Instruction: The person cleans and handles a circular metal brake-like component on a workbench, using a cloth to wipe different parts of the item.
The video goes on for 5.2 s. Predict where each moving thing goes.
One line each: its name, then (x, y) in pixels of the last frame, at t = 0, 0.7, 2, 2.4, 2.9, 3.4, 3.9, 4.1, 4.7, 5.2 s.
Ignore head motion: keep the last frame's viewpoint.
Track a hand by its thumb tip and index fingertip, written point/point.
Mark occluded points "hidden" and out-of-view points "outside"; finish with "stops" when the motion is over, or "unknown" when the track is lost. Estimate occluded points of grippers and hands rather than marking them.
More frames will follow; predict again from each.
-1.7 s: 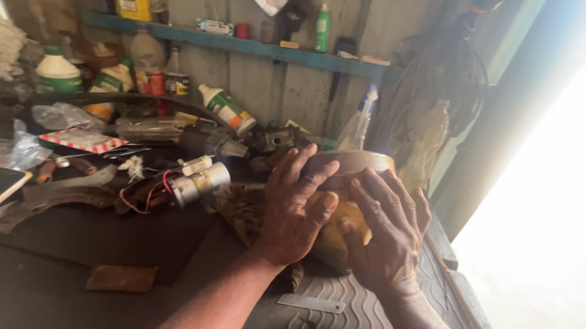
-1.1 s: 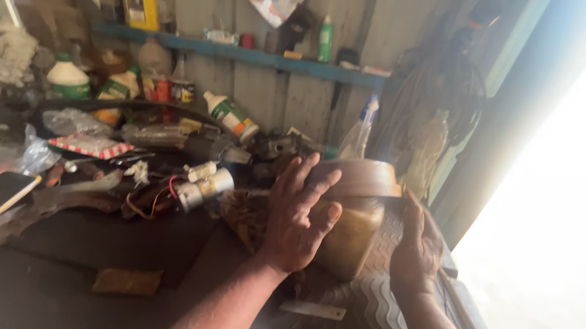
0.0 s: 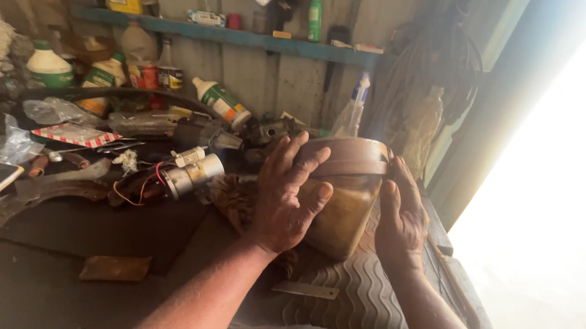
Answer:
curved metal brake shoe: (337, 156) (334, 160) (334, 160) (334, 157) (319, 153) (316, 154) (320, 154) stops
small reddish sandpaper piece: hidden hidden hidden hidden hidden (325, 162) (373, 166) (338, 164) hidden hidden
left hand: (333, 191)/(324, 150) (331, 194)/(324, 154) (283, 160)/(286, 142) (277, 162)/(276, 152) (261, 154)/(269, 147) (258, 157)/(274, 153) (259, 159)/(268, 151) stops
right hand: (388, 180)/(398, 157) (359, 188)/(373, 156) (349, 197)/(365, 156) (353, 190)/(373, 146) (331, 193)/(354, 150) (329, 215)/(343, 162) (338, 195)/(371, 152) (323, 215)/(347, 162) (349, 197)/(379, 153) (361, 189)/(390, 154)

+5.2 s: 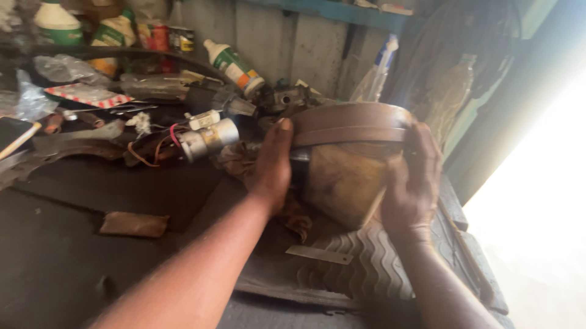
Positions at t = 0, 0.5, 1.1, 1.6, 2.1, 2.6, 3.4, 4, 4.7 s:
curved metal brake shoe: (346, 123) (347, 122) (349, 122) (350, 124) (349, 124) (346, 124) (347, 126) (358, 120) (354, 119)
left hand: (282, 123)/(289, 116) (282, 124)/(287, 116) (287, 123)/(288, 119) (284, 121)/(290, 117) (283, 120)/(288, 114) (283, 123)/(289, 119) (323, 130)/(303, 99) (355, 156)/(344, 109) (351, 153)/(339, 107)
right hand: (391, 152)/(420, 119) (393, 155)/(421, 123) (394, 157)/(423, 121) (398, 151)/(420, 122) (401, 151)/(422, 127) (382, 164)/(413, 119) (342, 184)/(364, 128) (374, 153)/(403, 109) (368, 151)/(392, 108)

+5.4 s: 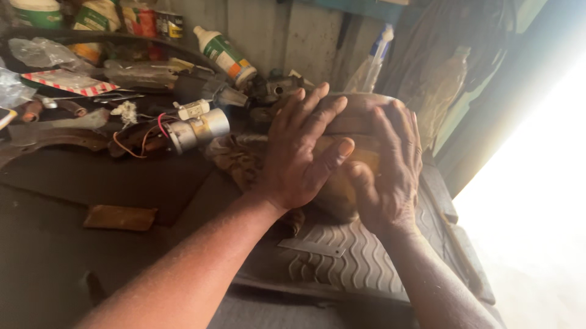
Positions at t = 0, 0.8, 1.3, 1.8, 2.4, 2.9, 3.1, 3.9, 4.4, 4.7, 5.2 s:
right hand: (360, 162)/(389, 113) (379, 151)/(413, 111) (396, 147)/(418, 118) (403, 147)/(423, 118) (410, 148)/(419, 119) (406, 149)/(419, 119) (396, 151)/(413, 114) (406, 147)/(419, 121) (401, 147)/(414, 115) (404, 144)/(417, 117) (396, 146)/(420, 120)

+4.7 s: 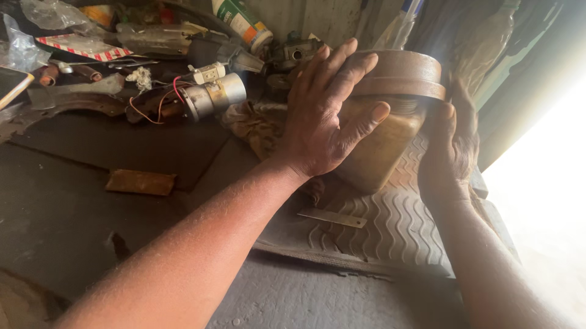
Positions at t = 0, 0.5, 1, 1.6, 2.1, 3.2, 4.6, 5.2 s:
curved metal brake shoe: (386, 73) (387, 78) (385, 75) (386, 77) (380, 74) (393, 77) (389, 73) (386, 90)
left hand: (385, 116)/(371, 59) (385, 115)/(371, 60) (384, 118)/(369, 62) (384, 117)/(370, 61) (379, 112)/(366, 58) (390, 116)/(378, 60) (384, 113)/(370, 58) (394, 113)/(377, 74)
right hand: (445, 106)/(457, 79) (435, 109)/(460, 82) (445, 112)/(453, 83) (428, 111)/(460, 71) (372, 138)/(400, 72) (416, 113)/(450, 76) (445, 105)/(463, 74) (425, 110)/(451, 74)

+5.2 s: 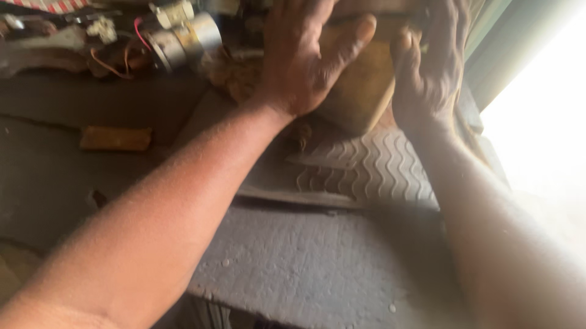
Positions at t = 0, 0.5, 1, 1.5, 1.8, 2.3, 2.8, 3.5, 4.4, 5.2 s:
curved metal brake shoe: (366, 6) outside outside outside outside (358, 4) outside outside outside outside
left hand: (373, 30)/outside (373, 33)/outside (371, 38)/outside (370, 36)/outside (366, 38)/outside (271, 1)/(268, 14) outside/(311, 15) outside/(290, 10) outside (340, 22)/(311, 1)
right hand: (410, 27)/outside (434, 19)/outside (406, 18)/outside (370, 49)/outside (385, 41)/outside (468, 37)/(419, 41) (467, 29)/(460, 5) (482, 27)/(424, 39) (354, 66)/outside (359, 57)/outside

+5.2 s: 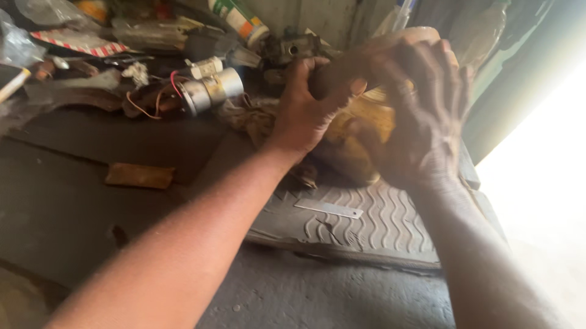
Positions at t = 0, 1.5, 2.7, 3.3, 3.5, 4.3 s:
curved metal brake shoe: (377, 57) (375, 63) (369, 65) (373, 68) (378, 67) (381, 65)
left hand: (355, 94)/(330, 72) (355, 108)/(323, 66) (354, 108)/(324, 69) (357, 111)/(327, 68) (360, 110)/(328, 69) (362, 109)/(330, 68)
right hand: (370, 120)/(394, 62) (365, 132)/(385, 67) (373, 109)/(405, 53) (388, 108)/(426, 54) (405, 100)/(452, 47) (430, 99)/(452, 83)

